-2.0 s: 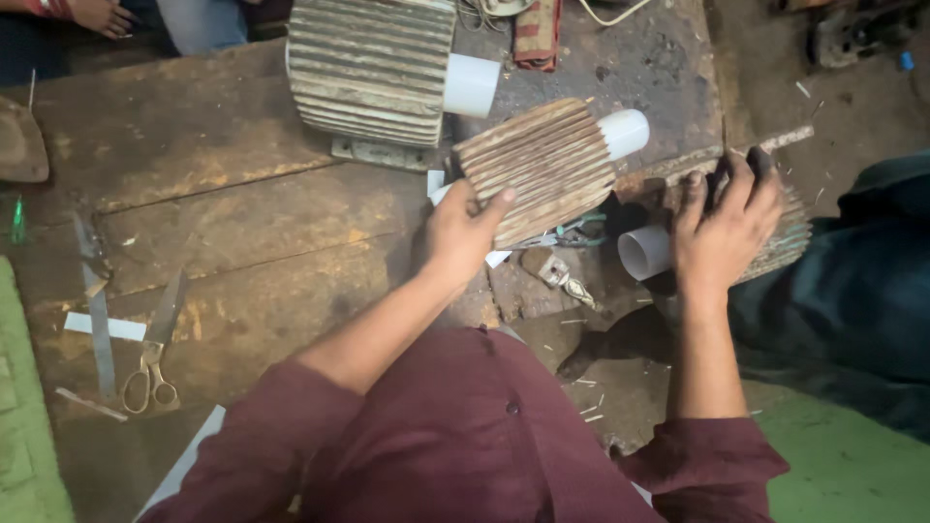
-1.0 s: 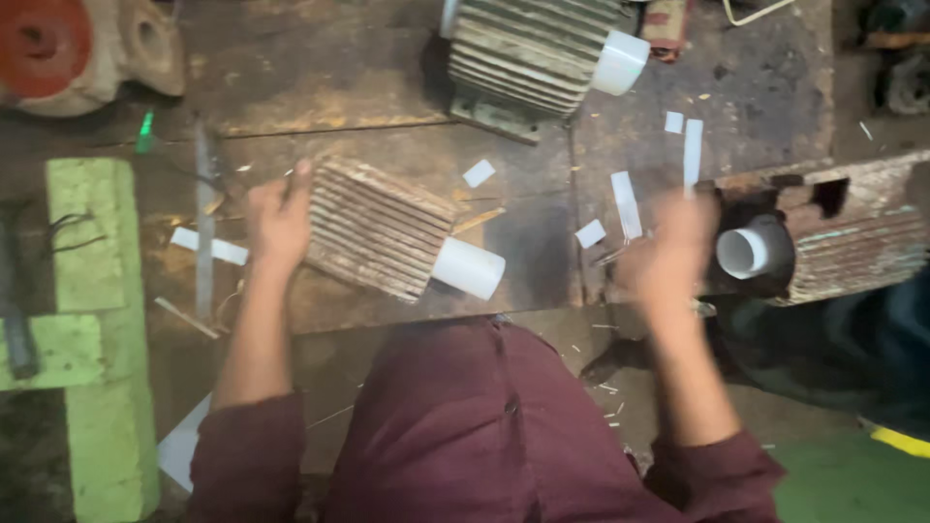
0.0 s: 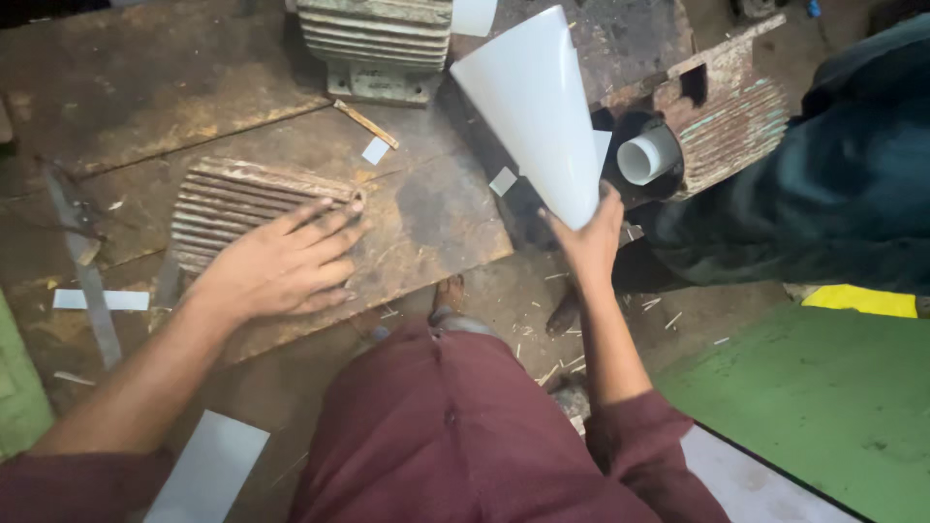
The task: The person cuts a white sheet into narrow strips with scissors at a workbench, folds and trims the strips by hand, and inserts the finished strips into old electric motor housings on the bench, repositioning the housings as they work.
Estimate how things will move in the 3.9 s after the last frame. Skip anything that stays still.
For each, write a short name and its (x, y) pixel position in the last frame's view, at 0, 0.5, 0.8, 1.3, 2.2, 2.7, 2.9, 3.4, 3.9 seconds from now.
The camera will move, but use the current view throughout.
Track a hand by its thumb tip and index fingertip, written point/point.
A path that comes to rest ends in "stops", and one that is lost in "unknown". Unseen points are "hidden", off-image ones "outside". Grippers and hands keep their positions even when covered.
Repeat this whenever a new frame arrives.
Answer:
small rusty ribbed motor housing: (262, 225) (264, 222) (260, 223) (281, 178) (268, 207) (262, 211) stops
glossy white insulation sheet: (535, 113) (507, 188) (513, 185) (523, 146) (466, 180) (415, 237) (423, 222) (459, 179) (459, 179)
large grey-green ribbed motor housing: (375, 32) (375, 32) (375, 32) (375, 32) (375, 32) (375, 32) outside outside (435, 43)
left hand: (341, 294)/(345, 258) (357, 284)/(345, 267) (366, 279)/(348, 263) (376, 105)/(341, 109) (191, 133)/(191, 139) (273, 80)/(239, 41) outside outside (420, 44)/(370, 33)
right hand: (548, 216)/(599, 186) (551, 275)/(540, 256) (553, 280)/(547, 265) (548, 244)/(536, 227) (558, 218)/(538, 181) (502, 290)/(472, 272) (520, 280)/(482, 248) (420, 9)/outside (495, 50)/(503, 45)

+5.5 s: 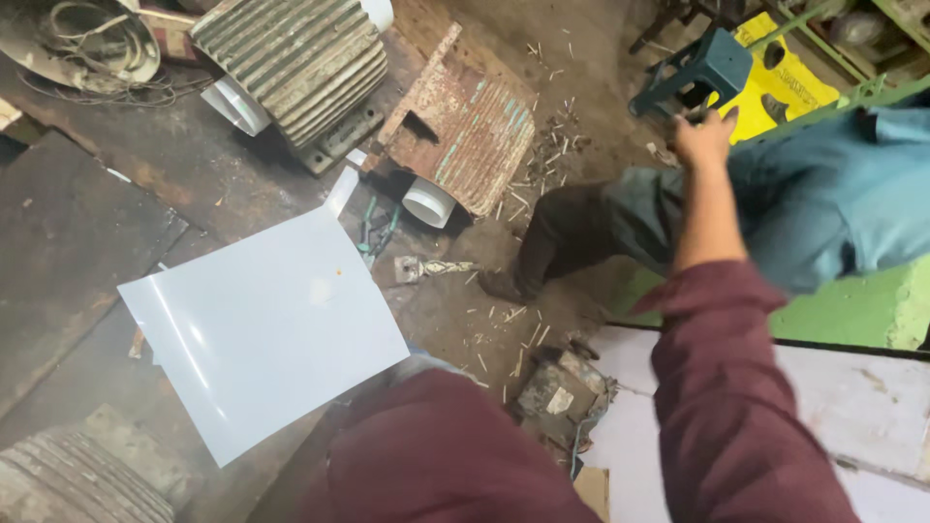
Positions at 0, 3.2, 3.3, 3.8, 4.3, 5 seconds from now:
small rusty ribbed motor housing: (80, 487) outside outside outside outside outside
glossy white insulation sheet: (264, 327) (264, 327) (264, 327) (278, 290) (224, 284) (198, 266)
right hand: (674, 102)/(703, 104) outside outside (377, 292)/(404, 257) (287, 301)/(308, 281) (411, 348)/(403, 325)

